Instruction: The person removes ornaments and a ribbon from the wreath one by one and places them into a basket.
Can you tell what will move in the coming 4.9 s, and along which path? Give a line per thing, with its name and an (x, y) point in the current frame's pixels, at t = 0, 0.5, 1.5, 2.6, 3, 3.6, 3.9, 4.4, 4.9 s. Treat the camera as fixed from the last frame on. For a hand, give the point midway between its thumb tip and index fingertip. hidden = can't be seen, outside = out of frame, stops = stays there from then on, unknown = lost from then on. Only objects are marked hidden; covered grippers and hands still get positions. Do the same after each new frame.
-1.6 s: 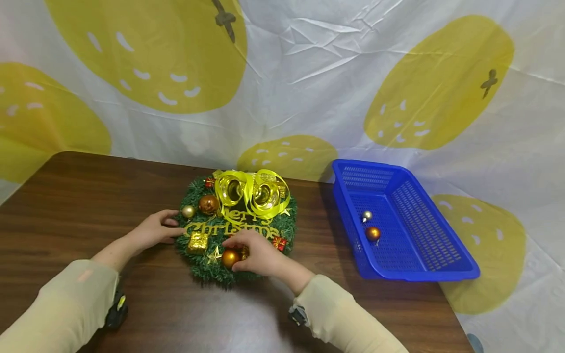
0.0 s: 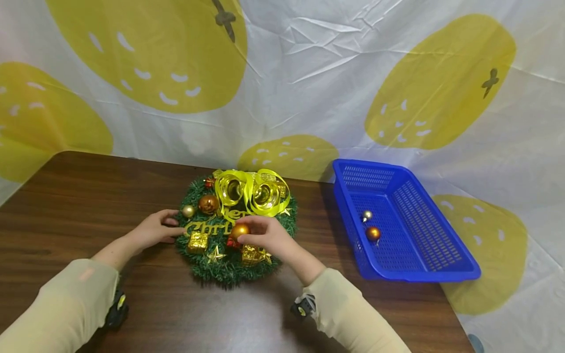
matte orange ball ornament: (240, 232) (246, 228) (275, 215) (328, 188) (349, 185) (377, 187) (383, 191) (383, 201) (382, 210)
right hand: (242, 227) (248, 222) (276, 208) (328, 184) (348, 180) (374, 182) (380, 186) (380, 197) (376, 206)

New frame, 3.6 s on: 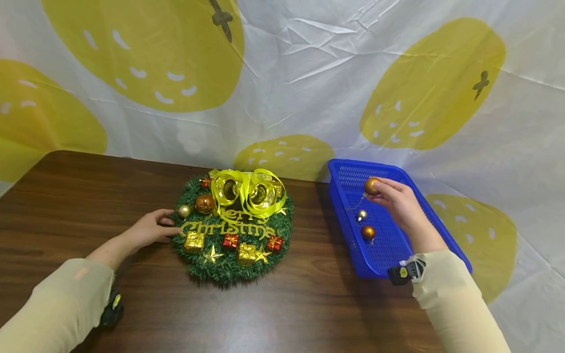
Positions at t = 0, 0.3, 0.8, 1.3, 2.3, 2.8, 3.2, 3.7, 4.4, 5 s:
matte orange ball ornament: (373, 186) (378, 190) (378, 200) (377, 209) (367, 228) stops
right hand: (369, 181) (375, 186) (375, 196) (371, 205) (358, 190) (326, 178) (309, 175) (289, 171) (254, 174) (229, 182)

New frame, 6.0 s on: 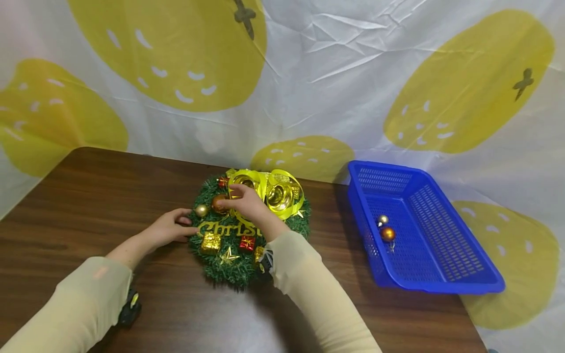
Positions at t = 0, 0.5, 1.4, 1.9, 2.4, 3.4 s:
shiny copper ball ornament: (221, 204) (219, 205) (220, 201) (225, 193) (238, 189) (254, 182)
right hand: (229, 192) (226, 190) (224, 197) (230, 189) (240, 185) (256, 178)

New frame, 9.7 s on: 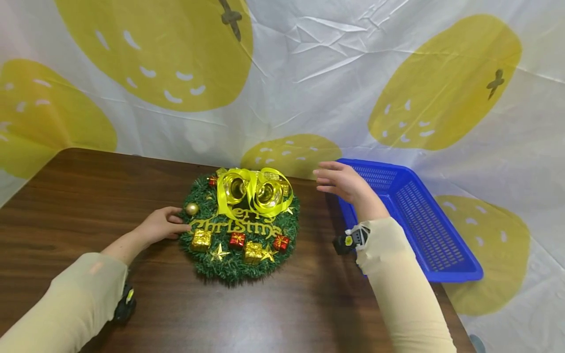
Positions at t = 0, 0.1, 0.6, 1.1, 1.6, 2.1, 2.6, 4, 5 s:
small gold ball ornament: (192, 209) (192, 209) (192, 209) (192, 209) (192, 209) (192, 209) (192, 209) (192, 210) (204, 198)
right hand: (319, 169) (312, 168) (290, 168) (267, 169) (248, 174) (229, 182) (214, 190) (198, 208) (209, 196)

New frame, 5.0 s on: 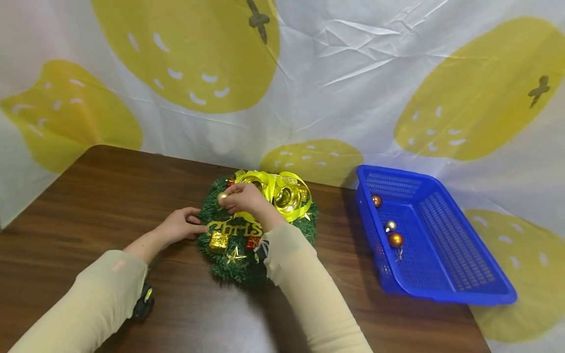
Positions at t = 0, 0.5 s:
small gold ball ornament: (222, 199) (239, 192)
right hand: (228, 198) (242, 190)

